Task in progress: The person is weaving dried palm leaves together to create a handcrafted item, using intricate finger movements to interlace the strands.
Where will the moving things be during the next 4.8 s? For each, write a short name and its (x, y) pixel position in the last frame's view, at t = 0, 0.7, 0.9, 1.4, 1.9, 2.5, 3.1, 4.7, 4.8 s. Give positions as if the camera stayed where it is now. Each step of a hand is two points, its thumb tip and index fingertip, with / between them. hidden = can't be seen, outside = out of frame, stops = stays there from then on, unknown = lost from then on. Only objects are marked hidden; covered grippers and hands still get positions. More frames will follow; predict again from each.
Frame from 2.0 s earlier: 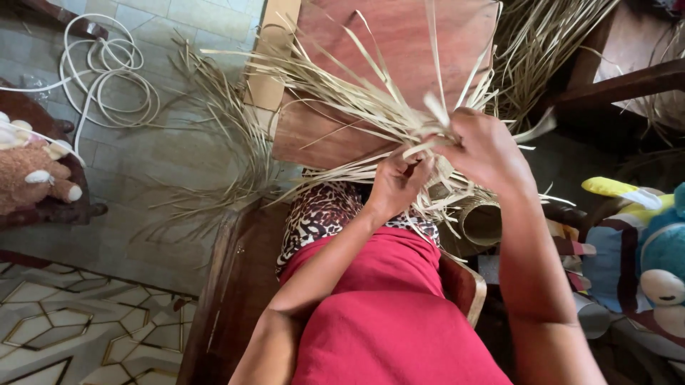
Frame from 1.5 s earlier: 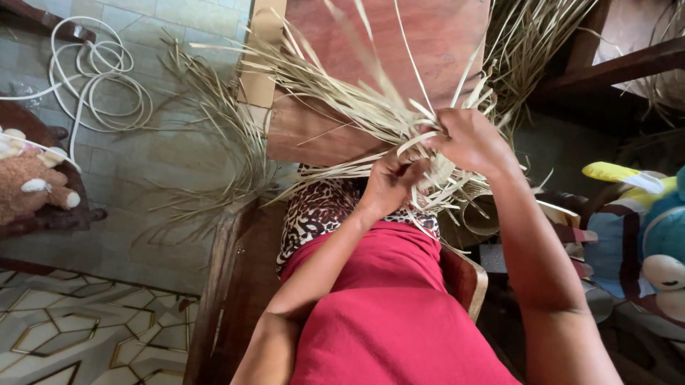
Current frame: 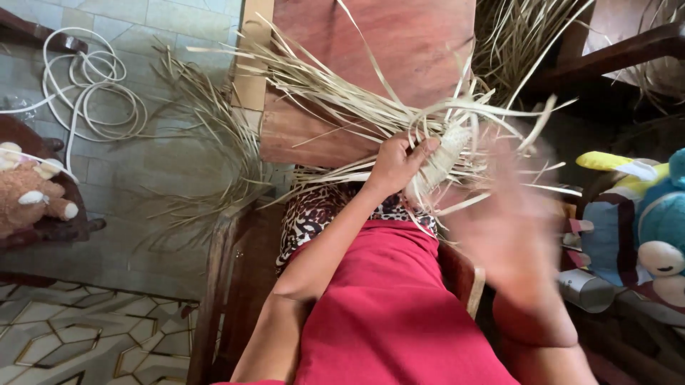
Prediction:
partly woven palm leaf piece: (445, 150) (441, 146) (447, 140) (449, 135) (428, 135) (373, 94) (386, 102) (409, 108) (409, 106)
left hand: (436, 144)/(423, 165) (299, 29)/(309, 43) (359, 157)/(363, 179) (368, 14)/(366, 24) (376, 138)/(373, 136) (367, 113)/(365, 131) (381, 121)/(375, 120) (390, 121)/(386, 124) (389, 124)/(386, 122)
right hand: (444, 197)/(482, 131) (408, 188)/(461, 150) (418, 181)/(470, 145) (435, 190)/(449, 153) (418, 179)/(441, 145) (385, 141)/(391, 98) (396, 165)/(382, 140) (345, 219)/(336, 218) (397, 169)/(393, 162)

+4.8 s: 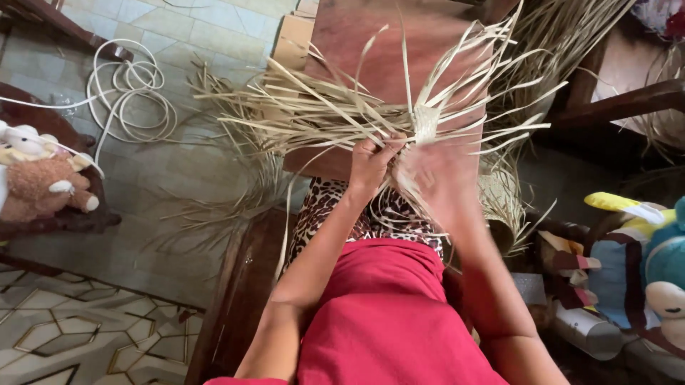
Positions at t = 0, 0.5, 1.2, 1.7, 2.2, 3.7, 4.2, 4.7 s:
partly woven palm leaf piece: (424, 128) (429, 130) (428, 137) stops
left hand: (404, 144)/(402, 142) (396, 178)/(389, 178) (397, 174)/(400, 176) (401, 174)/(403, 173) (405, 170)/(407, 171) (400, 158)/(405, 156) (417, 164)/(417, 167) (415, 168)/(415, 177)
right hand: (410, 186)/(406, 179) (414, 162)/(425, 184) (413, 174)/(412, 185) (413, 174)/(410, 180) (425, 168)/(425, 176) (427, 174)/(427, 172) (432, 172)/(432, 173) (419, 153)/(423, 156)

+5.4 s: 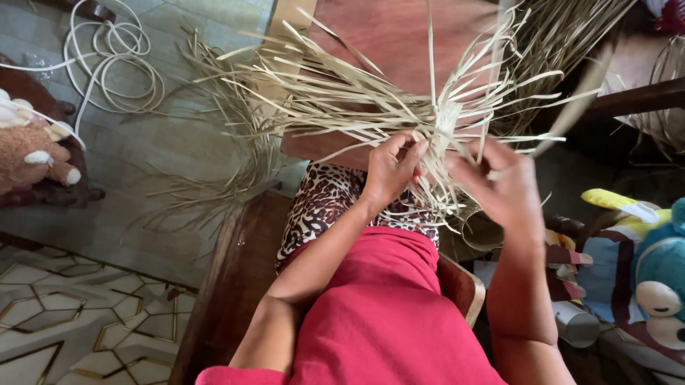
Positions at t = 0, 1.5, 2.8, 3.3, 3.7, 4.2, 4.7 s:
partly woven palm leaf piece: (444, 123) (437, 118) (446, 118) (449, 119) (450, 127) (453, 119) (460, 129)
left hand: (426, 143)/(425, 146) (427, 150)/(420, 156) (424, 155)/(418, 163) (424, 162)/(417, 171) (436, 161)/(428, 161) (440, 147)/(437, 138) (415, 89)/(415, 90)
right hand: (446, 167)/(460, 166) (421, 140)/(440, 144) (441, 144)/(451, 135) (448, 147)/(455, 151) (474, 175)/(498, 139) (449, 239)/(454, 211) (457, 193)/(454, 191)

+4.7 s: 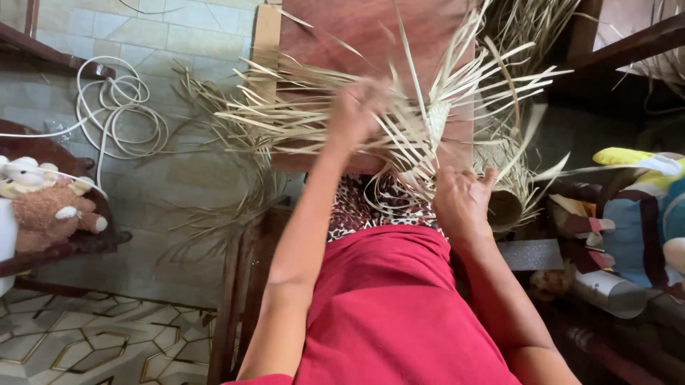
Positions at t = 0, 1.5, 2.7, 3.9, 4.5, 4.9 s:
left hand: (381, 93)/(382, 94) (418, 151)/(415, 161) (424, 158)/(424, 157) (343, 196)/(349, 193) (397, 171)/(398, 167) (398, 171)/(399, 167)
right hand: (447, 186)/(444, 185) (427, 181)/(428, 185) (424, 156)/(419, 151) (411, 175)/(423, 195) (408, 181)/(417, 197) (423, 159)/(416, 186)

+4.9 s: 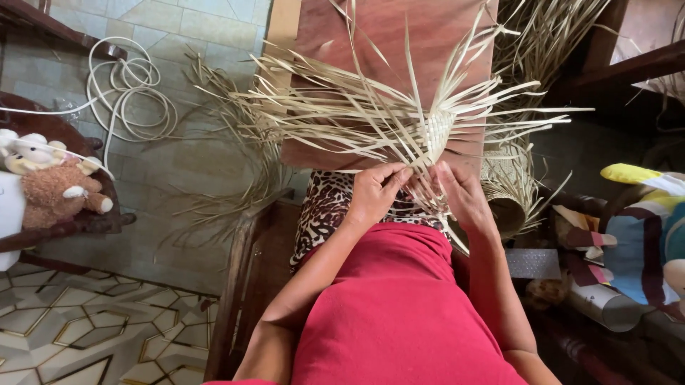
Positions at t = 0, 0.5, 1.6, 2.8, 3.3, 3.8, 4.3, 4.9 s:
partly woven palm leaf piece: (438, 133) (442, 135) (443, 132) (458, 134) stops
left hand: (409, 173)/(409, 169) (413, 174)/(416, 174) (415, 171)/(418, 175) (432, 166)/(440, 166) (433, 168)/(442, 171) (435, 178)/(441, 177) (436, 171)/(439, 172) (436, 164)/(436, 167)
right hand: (435, 163)/(426, 189) (424, 191)/(434, 193) (432, 185)/(437, 181) (452, 194)/(453, 195) (444, 183)/(445, 184) (452, 160)/(453, 156) (443, 189)/(447, 185) (445, 185)/(447, 186)

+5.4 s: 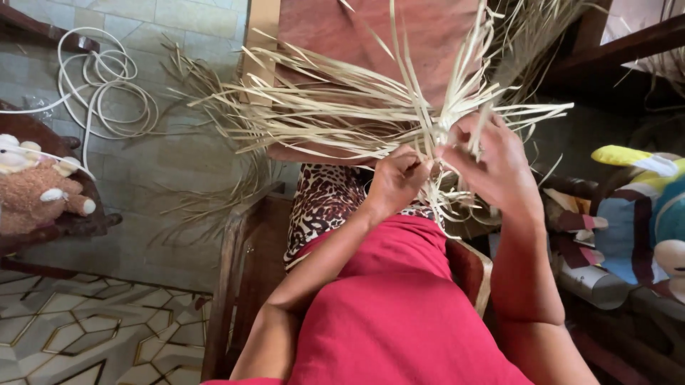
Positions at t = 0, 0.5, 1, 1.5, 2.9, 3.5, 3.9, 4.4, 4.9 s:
partly woven palm leaf piece: (445, 128) (439, 127) (435, 128) (432, 128) (431, 133) (438, 134) (438, 135) (447, 130) (459, 123)
left hand: (431, 165)/(424, 176) (429, 172)/(432, 167) (425, 167)/(425, 161) (415, 165)/(419, 169) (420, 148)/(416, 153) (428, 152)/(417, 140) (427, 144)/(423, 138) (342, 76)/(339, 92) (429, 175)/(430, 159)
right hand: (438, 155)/(447, 144) (423, 155)/(451, 156) (428, 147)/(445, 155) (420, 174)/(435, 163) (556, 144)/(652, 143) (523, 166)/(638, 175) (419, 187)/(435, 189) (433, 185)/(448, 185) (451, 168)/(458, 171)

